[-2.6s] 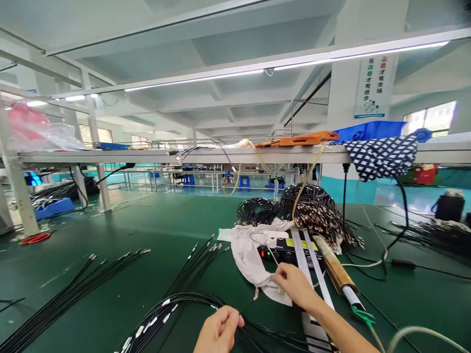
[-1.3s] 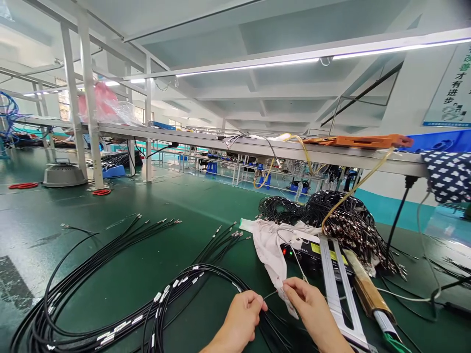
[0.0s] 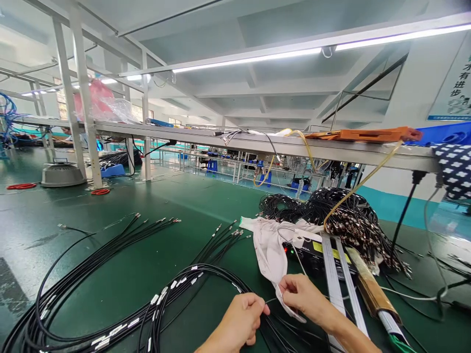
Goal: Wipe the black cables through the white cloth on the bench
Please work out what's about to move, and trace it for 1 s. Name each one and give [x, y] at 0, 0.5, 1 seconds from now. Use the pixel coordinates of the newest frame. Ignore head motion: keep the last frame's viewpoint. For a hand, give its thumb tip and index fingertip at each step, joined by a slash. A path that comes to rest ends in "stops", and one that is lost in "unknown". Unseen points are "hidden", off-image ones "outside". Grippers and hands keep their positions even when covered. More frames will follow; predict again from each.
left hand: [267, 298]/[266, 311] [258, 299]/[266, 312] [258, 298]/[267, 312]
right hand: [288, 300]/[284, 301] [285, 298]/[286, 302] [286, 300]/[288, 309]

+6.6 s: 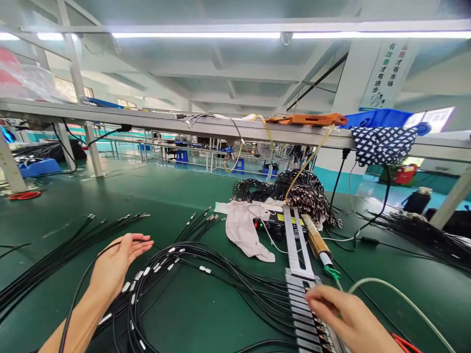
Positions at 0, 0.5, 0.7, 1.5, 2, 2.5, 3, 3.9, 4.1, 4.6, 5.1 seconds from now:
black cable with thin tip: [103, 251] [111, 245] [109, 247] [71, 258] [109, 249] [165, 272] [203, 253] [215, 266] [214, 267] stops
left hand: [138, 231]/[144, 238] [134, 233]/[145, 237] [133, 233]/[143, 238] [100, 237]/[111, 242] [128, 235]/[128, 238] [187, 257]/[196, 268] [222, 243]/[217, 255] [223, 257]/[223, 268] [223, 258]/[224, 269] stops

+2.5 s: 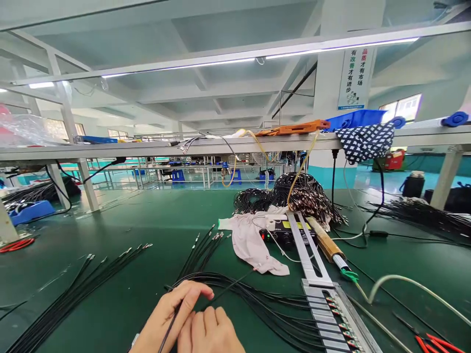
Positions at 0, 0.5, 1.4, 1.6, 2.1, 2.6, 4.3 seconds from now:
black cable with thin tip: [179, 309] [216, 279] [230, 290] [229, 291] [229, 294] [229, 295] [236, 303]
left hand: [200, 287]/[211, 298] [233, 265]/[230, 279] [236, 278]/[238, 291] [237, 279]/[239, 291] [237, 281]/[240, 294] [238, 280]/[240, 296] [243, 290]/[245, 301]
right hand: [188, 329]/[188, 320] [260, 273]/[250, 272] [269, 262]/[265, 262] [267, 268]/[264, 265] [263, 273]/[263, 273] [265, 280]/[261, 276] [264, 273]/[264, 279]

